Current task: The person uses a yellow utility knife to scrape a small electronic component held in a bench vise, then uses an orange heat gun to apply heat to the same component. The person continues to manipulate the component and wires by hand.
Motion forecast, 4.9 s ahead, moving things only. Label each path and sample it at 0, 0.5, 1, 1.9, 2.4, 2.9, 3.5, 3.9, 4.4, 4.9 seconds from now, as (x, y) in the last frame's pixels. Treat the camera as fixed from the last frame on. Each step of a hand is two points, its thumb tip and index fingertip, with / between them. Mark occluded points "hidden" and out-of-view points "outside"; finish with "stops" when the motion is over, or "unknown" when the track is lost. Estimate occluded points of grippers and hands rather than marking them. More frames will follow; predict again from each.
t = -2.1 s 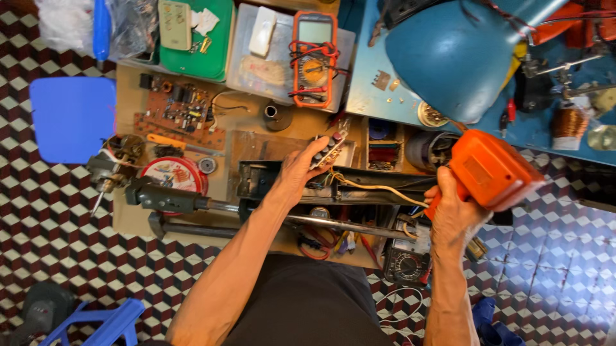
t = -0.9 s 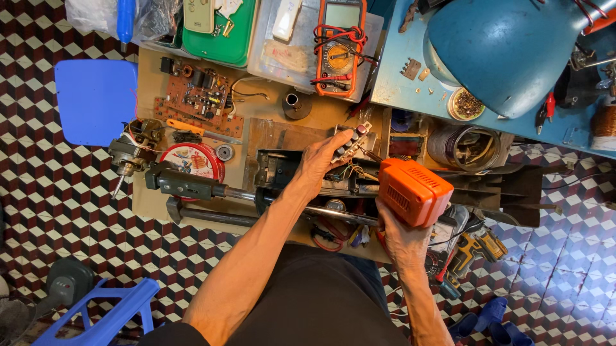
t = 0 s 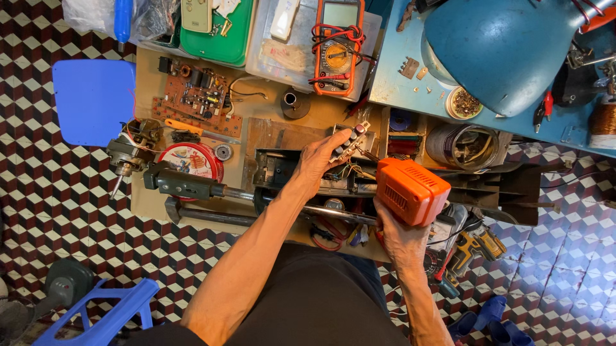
orange soldering gun: (410, 192) (414, 193) (414, 193) (460, 198) (418, 194) (414, 191) (415, 194) (452, 203) (529, 179) (528, 172)
left hand: (344, 134)/(350, 141) (344, 135)/(352, 141) (344, 135)/(352, 140) (344, 134)/(350, 145) (346, 135)/(352, 141) (346, 136)/(351, 141) (346, 136)/(350, 141) (346, 138)/(352, 142) (349, 141)/(351, 142) (357, 145)/(352, 142)
right hand: (377, 206)/(404, 184) (380, 204)/(403, 188) (378, 204)/(409, 183) (418, 195)/(428, 189) (382, 204)/(395, 194) (382, 202)/(401, 184) (381, 207)/(406, 188) (410, 205)/(425, 195) (479, 172)/(485, 170) (482, 166)/(486, 168)

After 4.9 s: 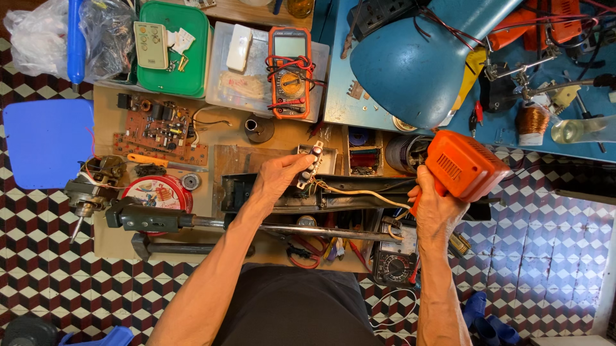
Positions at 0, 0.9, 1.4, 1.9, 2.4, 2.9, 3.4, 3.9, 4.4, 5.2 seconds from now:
orange soldering gun: (461, 167) (458, 175) (458, 173) (461, 175) (411, 202) (379, 204) (370, 201) stops
push-button switch assembly: (310, 165) (310, 162) (309, 161) (308, 161) (305, 153) stops
left hand: (310, 160)/(308, 158) (307, 157)/(307, 159) (306, 157)/(306, 157) (303, 156)/(306, 159) (299, 149)/(305, 155) stops
right hand: (423, 166)/(427, 168) (418, 176)/(426, 172) (418, 174)/(424, 172) (420, 176)/(429, 173) (373, 211)/(380, 203) (347, 218)/(360, 204) (342, 218)/(355, 203) (342, 218)/(356, 204) (345, 220)/(356, 202) (347, 219)/(337, 210)

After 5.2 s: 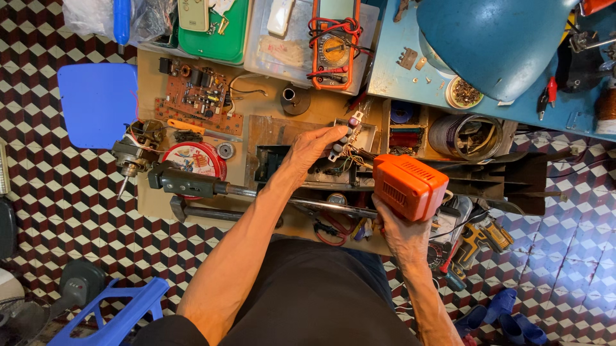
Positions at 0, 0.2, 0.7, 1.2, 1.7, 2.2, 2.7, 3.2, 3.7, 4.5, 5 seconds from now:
orange soldering gun: (408, 187) (408, 187) (408, 188) (410, 188) (408, 188) (408, 186) (408, 186) (416, 189) (468, 220) outside (600, 156)
push-button switch assembly: (346, 136) (345, 135) (345, 136) (345, 136) (345, 137) (345, 136) (345, 136) (345, 135) (350, 134) (283, 183) (250, 225)
left hand: (341, 131)/(346, 133) (341, 131)/(345, 133) (339, 131)/(344, 133) (339, 131)/(344, 132) (340, 131)/(345, 132) (339, 131)/(344, 131) (339, 131)/(345, 133) (340, 131)/(345, 132) (343, 128)/(350, 128) (274, 174)/(278, 171) (241, 218)/(242, 206)
right hand: (382, 207)/(372, 197) (378, 208)/(374, 197) (375, 205)/(389, 190) (377, 202)/(392, 190) (375, 201)/(393, 186) (375, 200)/(388, 187) (373, 200)/(390, 186) (381, 198)/(391, 189) (431, 215)/(444, 210) outside (599, 145)/(569, 150)

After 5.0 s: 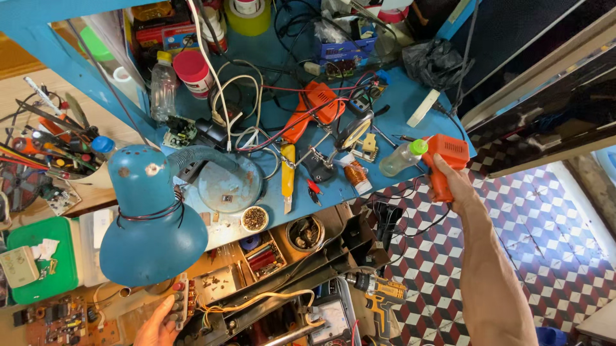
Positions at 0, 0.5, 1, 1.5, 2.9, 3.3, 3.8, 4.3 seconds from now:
push-button switch assembly: (182, 300) (216, 209) (204, 218) (203, 216) (204, 218) (200, 221) (205, 208) (204, 209)
cream power cord with thin wires: (252, 301) (252, 301) (188, 255) (210, 235) (230, 232) (232, 234) (172, 236) (163, 237)
left hand: (169, 295)/(174, 283) (202, 209)/(216, 204) (189, 215)/(208, 214) (188, 211)/(206, 210) (190, 217)/(205, 214) (185, 219)/(201, 216) (192, 205)/(209, 208) (189, 205)/(209, 207)
right hand: (435, 152)/(427, 161) (412, 221)/(409, 214) (234, 211)/(240, 204) (231, 217)/(238, 208) (235, 215)/(239, 212) (234, 216)/(237, 216) (248, 204)/(248, 201) (255, 201)/(253, 200)

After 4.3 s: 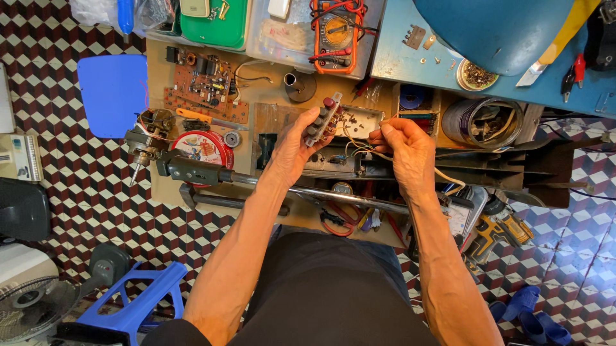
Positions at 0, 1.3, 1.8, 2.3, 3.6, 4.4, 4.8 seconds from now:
push-button switch assembly: (323, 120) (324, 124) (324, 124) (324, 126) (326, 127) (321, 137) (323, 138)
cream power cord with thin wires: (375, 154) (413, 166) (419, 171) (420, 170) (429, 170) stops
left hand: (312, 110)/(324, 118) (313, 115)/(323, 122) (313, 116)/(323, 120) (314, 118)/(325, 121) (316, 120)/(326, 127) (309, 130)/(318, 135) (309, 130)/(321, 136)
right hand: (387, 125)/(380, 123) (347, 155)/(352, 144) (347, 159)/(349, 145) (351, 152)/(356, 141) (383, 154)/(381, 148) (397, 170)/(402, 164) (383, 174)/(388, 168)

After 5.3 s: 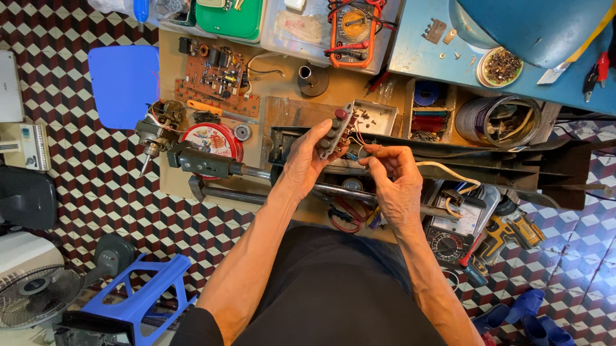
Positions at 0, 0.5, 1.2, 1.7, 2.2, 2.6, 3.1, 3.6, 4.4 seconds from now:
push-button switch assembly: (336, 132) (338, 130) (344, 124) (345, 122) stops
left hand: (324, 123)/(337, 128) (327, 124)/(339, 123) (330, 111)/(344, 116) (334, 111)/(348, 110) (334, 110)/(345, 110) (332, 111)/(343, 110) (330, 109)/(341, 109) (331, 111)/(341, 108) (335, 114)/(344, 109)
right hand: (373, 159)/(377, 155) (380, 146)/(383, 145) (367, 127)/(379, 121) (370, 126)/(382, 119) (371, 126)/(380, 121) (368, 130)/(375, 122) (363, 135)/(372, 128) (362, 136)/(371, 130) (366, 134)/(375, 129)

